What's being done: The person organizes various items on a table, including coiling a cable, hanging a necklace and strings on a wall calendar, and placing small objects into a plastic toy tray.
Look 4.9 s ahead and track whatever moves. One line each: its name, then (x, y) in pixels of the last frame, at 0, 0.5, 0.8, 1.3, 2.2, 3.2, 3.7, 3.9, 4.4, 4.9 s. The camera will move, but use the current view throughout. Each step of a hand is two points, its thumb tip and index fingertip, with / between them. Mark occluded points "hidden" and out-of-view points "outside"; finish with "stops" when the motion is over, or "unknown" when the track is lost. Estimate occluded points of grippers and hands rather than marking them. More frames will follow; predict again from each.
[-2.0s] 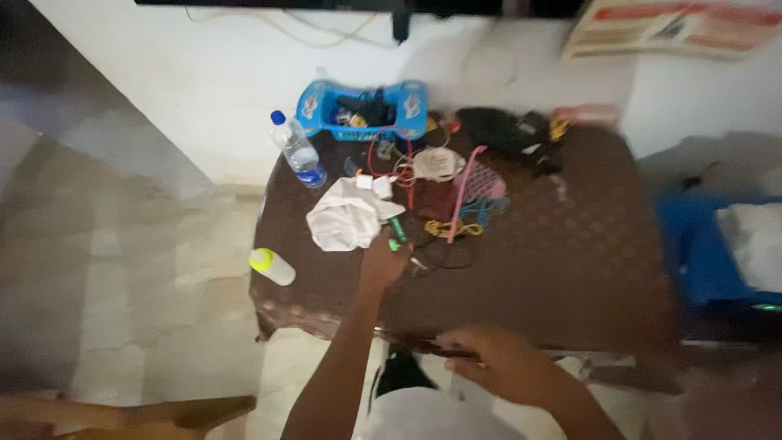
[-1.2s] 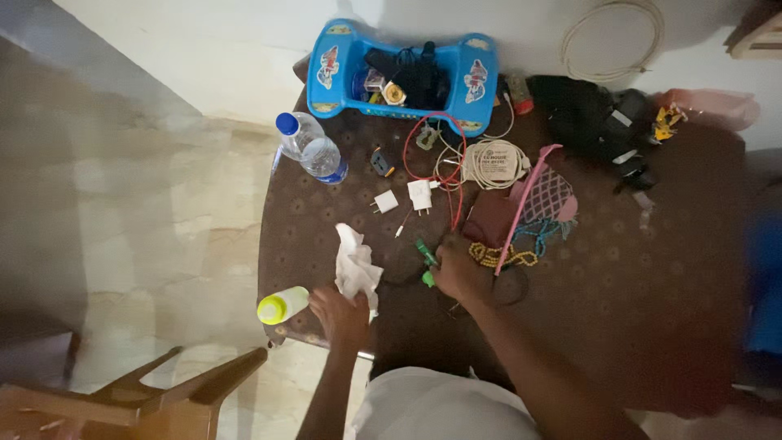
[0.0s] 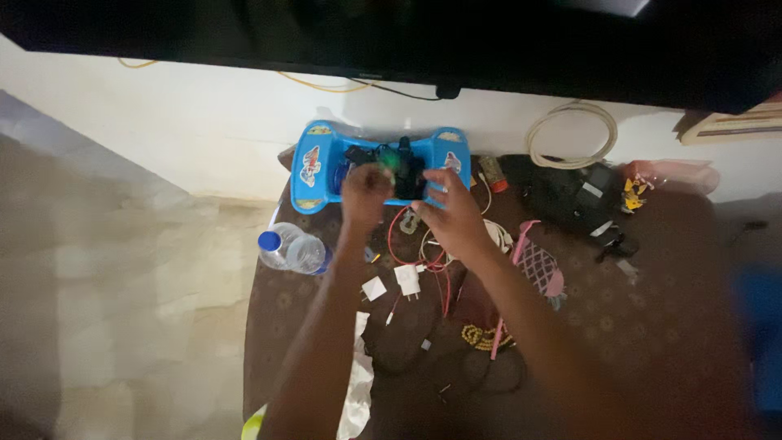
green cable bundle: (389, 160) (384, 173) (390, 177) stops
red USB cable: (418, 244) (418, 244) (425, 238) (449, 328) (593, 409) outside outside outside outside outside
small white USB charger: (374, 288) (374, 288) (374, 288) (374, 288) (374, 288) (374, 288) (387, 297) (405, 305) outside outside
white wall charger: (407, 280) (407, 280) (410, 277) (425, 337) (435, 354) (444, 376) stops
left hand: (386, 177)/(385, 177) (369, 182)/(370, 179) (398, 259)/(395, 232) (426, 332)/(424, 321) (432, 359)/(431, 341) (449, 381)/(423, 353) (387, 309)/(379, 281) (411, 312)/(395, 288) (520, 436)/(518, 418) outside
right hand: (415, 203)/(428, 176) (462, 288)/(462, 287) (439, 277)/(452, 264) (486, 370)/(481, 377) (710, 405)/(734, 388) outside/(604, 430) outside/(590, 434) outside/(575, 423) outside/(530, 426) outside

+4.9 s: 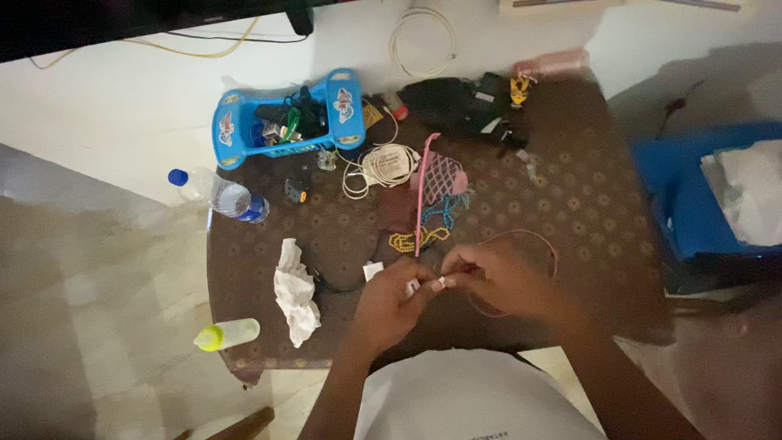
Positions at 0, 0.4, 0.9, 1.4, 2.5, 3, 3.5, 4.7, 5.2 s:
red USB cable: (523, 251) (548, 243) (567, 247) (526, 288) (551, 251) (398, 228) (458, 306) (332, 251) (320, 243)
small white USB charger: (412, 287) (453, 291) (479, 294) (488, 315) (511, 318) (332, 304) (448, 312) (310, 260) (327, 273)
left hand: (438, 286)/(431, 281) (485, 308)/(462, 258) (510, 296)/(483, 258) (519, 330)/(506, 271) (537, 338)/(536, 279) (318, 306)/(276, 263) (469, 320)/(459, 260) (313, 245)/(320, 253) (328, 262)/(327, 251)
right hand: (446, 284)/(451, 275) (475, 286)/(492, 289) (498, 272)/(510, 277) (542, 301)/(528, 293) (572, 341)/(539, 332) (527, 264)/(525, 264) (453, 281)/(455, 269) (355, 284)/(351, 303) (346, 286)/(347, 287)

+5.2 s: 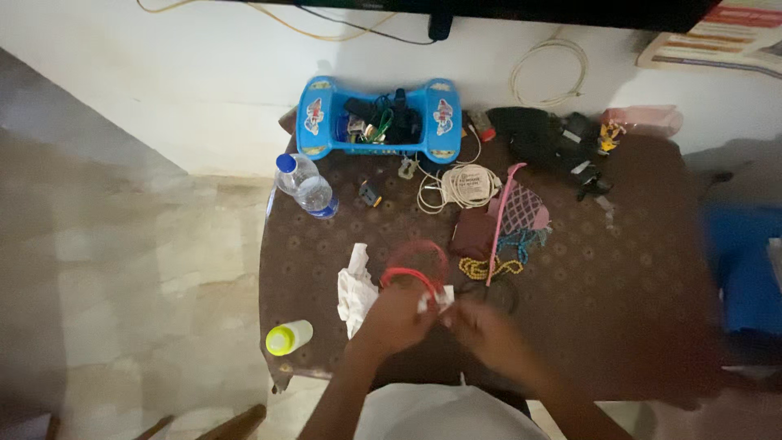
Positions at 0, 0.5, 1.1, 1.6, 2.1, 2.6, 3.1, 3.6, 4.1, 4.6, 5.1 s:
red USB cable: (413, 269) (427, 314) (361, 100) (367, 91) (364, 103) (354, 87) (362, 107) stops
small white USB charger: (424, 303) (400, 296) (361, 119) (358, 114) (354, 109) (350, 104) (355, 124) stops
small grey and orange plug adapter: (369, 194) (369, 194) hidden hidden (375, 177) (379, 123) (387, 131) stops
small clear plastic piece: (407, 167) (407, 167) (407, 167) (407, 167) (407, 167) (407, 167) (407, 167) (404, 172) (409, 111) (413, 122) (413, 122)
white power adapter with cord: (468, 186) (468, 186) (468, 186) (468, 186) (468, 186) (468, 186) (468, 186) (463, 201) (469, 212) (475, 222) (480, 263)
brown leather wallet: (473, 233) (473, 233) (473, 233) (473, 233) (473, 233) (473, 233) (473, 233) (473, 233) (473, 233) (516, 248) (538, 261)
black power cord: (491, 297) (491, 297) (491, 297) (491, 297) (491, 297) (491, 297) (491, 297) (491, 297) (491, 297) (491, 297) (427, 279)
left hand: (438, 296)/(438, 284) (422, 290)/(424, 289) (365, 119)/(345, 93) (360, 103)/(350, 79) (387, 130)/(379, 100) (371, 132)/(364, 91) (396, 217)/(387, 192) (411, 181)/(399, 168) (418, 126)/(402, 96) (479, 272)/(469, 231) (479, 301)/(477, 278)
right hand: (445, 320)/(438, 319) (418, 270)/(407, 278) (370, 94)/(372, 102) (372, 106)/(373, 102) (373, 181)/(372, 163) (388, 131)/(373, 111) (433, 214)/(428, 202) (455, 264)/(440, 253) (464, 282)/(457, 277) (499, 282)/(511, 260) (521, 289)/(543, 262)

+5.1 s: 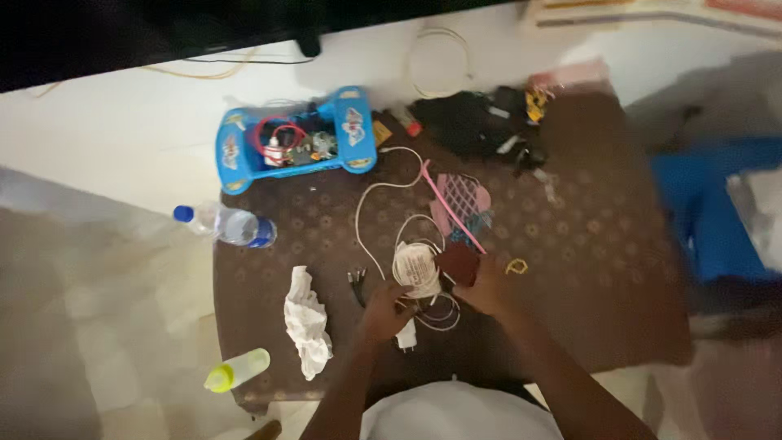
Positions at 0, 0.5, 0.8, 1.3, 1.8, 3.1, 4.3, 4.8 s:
white power adapter with cord: (417, 269) (387, 275) stops
brown leather wallet: (459, 263) (361, 175) (349, 219) (333, 201) (274, 132) (265, 115) stops
yellow bead necklace: (514, 266) (514, 266) (514, 266) (514, 266) (514, 266) (464, 247) (510, 252) (637, 265)
left hand: (416, 309)/(413, 285) (356, 306)/(327, 288) (314, 231)/(347, 215) (305, 203)/(311, 192) (326, 234)/(330, 234) (464, 283)/(460, 269) (508, 286)/(499, 286) outside
right hand: (457, 290)/(479, 258) (375, 205)/(373, 180) (381, 242)/(357, 194) (353, 195)/(364, 189) (286, 125)/(278, 110) (475, 253)/(478, 242) (667, 331)/(664, 318) outside

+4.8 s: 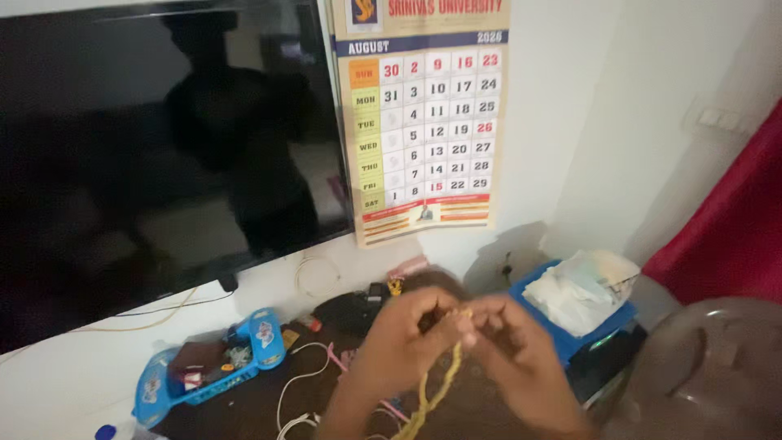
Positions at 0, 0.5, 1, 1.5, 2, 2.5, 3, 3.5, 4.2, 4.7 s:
yellow bead necklace: (440, 379) (446, 140) (438, 91) (439, 3) outside outside stops
pink plastic back scratcher: (367, 387) (367, 387) (367, 387) (367, 387) (367, 387) (367, 387) (367, 387) (367, 387) (372, 380) (444, 372)
left hand: (467, 325)/(459, 335) (452, 54)/(442, 58) (454, 4)/outside outside outside outside outside (403, 230)/(397, 221) outside outside
right hand: (466, 336)/(465, 317) (460, 77)/(457, 65) outside outside outside outside outside (406, 220)/(405, 219) (406, 411)/(410, 392) (472, 423)/(478, 423)

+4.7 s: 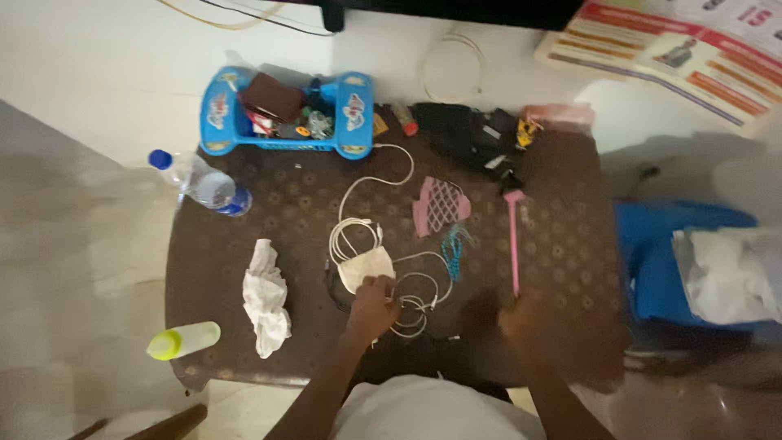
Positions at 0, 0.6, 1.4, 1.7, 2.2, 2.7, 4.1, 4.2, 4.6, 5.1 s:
blue bead necklace: (455, 249) (464, 228) (446, 262) (615, 279) outside outside hidden hidden hidden hidden
left hand: (400, 300)/(393, 281) (419, 307)/(413, 290) (437, 279)/(442, 262) (522, 273)/(527, 263) (772, 149)/(740, 148) outside unknown
right hand: (513, 299)/(518, 301) (450, 236)/(455, 237) (533, 281)/(533, 283) (533, 288)/(535, 256) (713, 173)/(689, 172) outside unknown

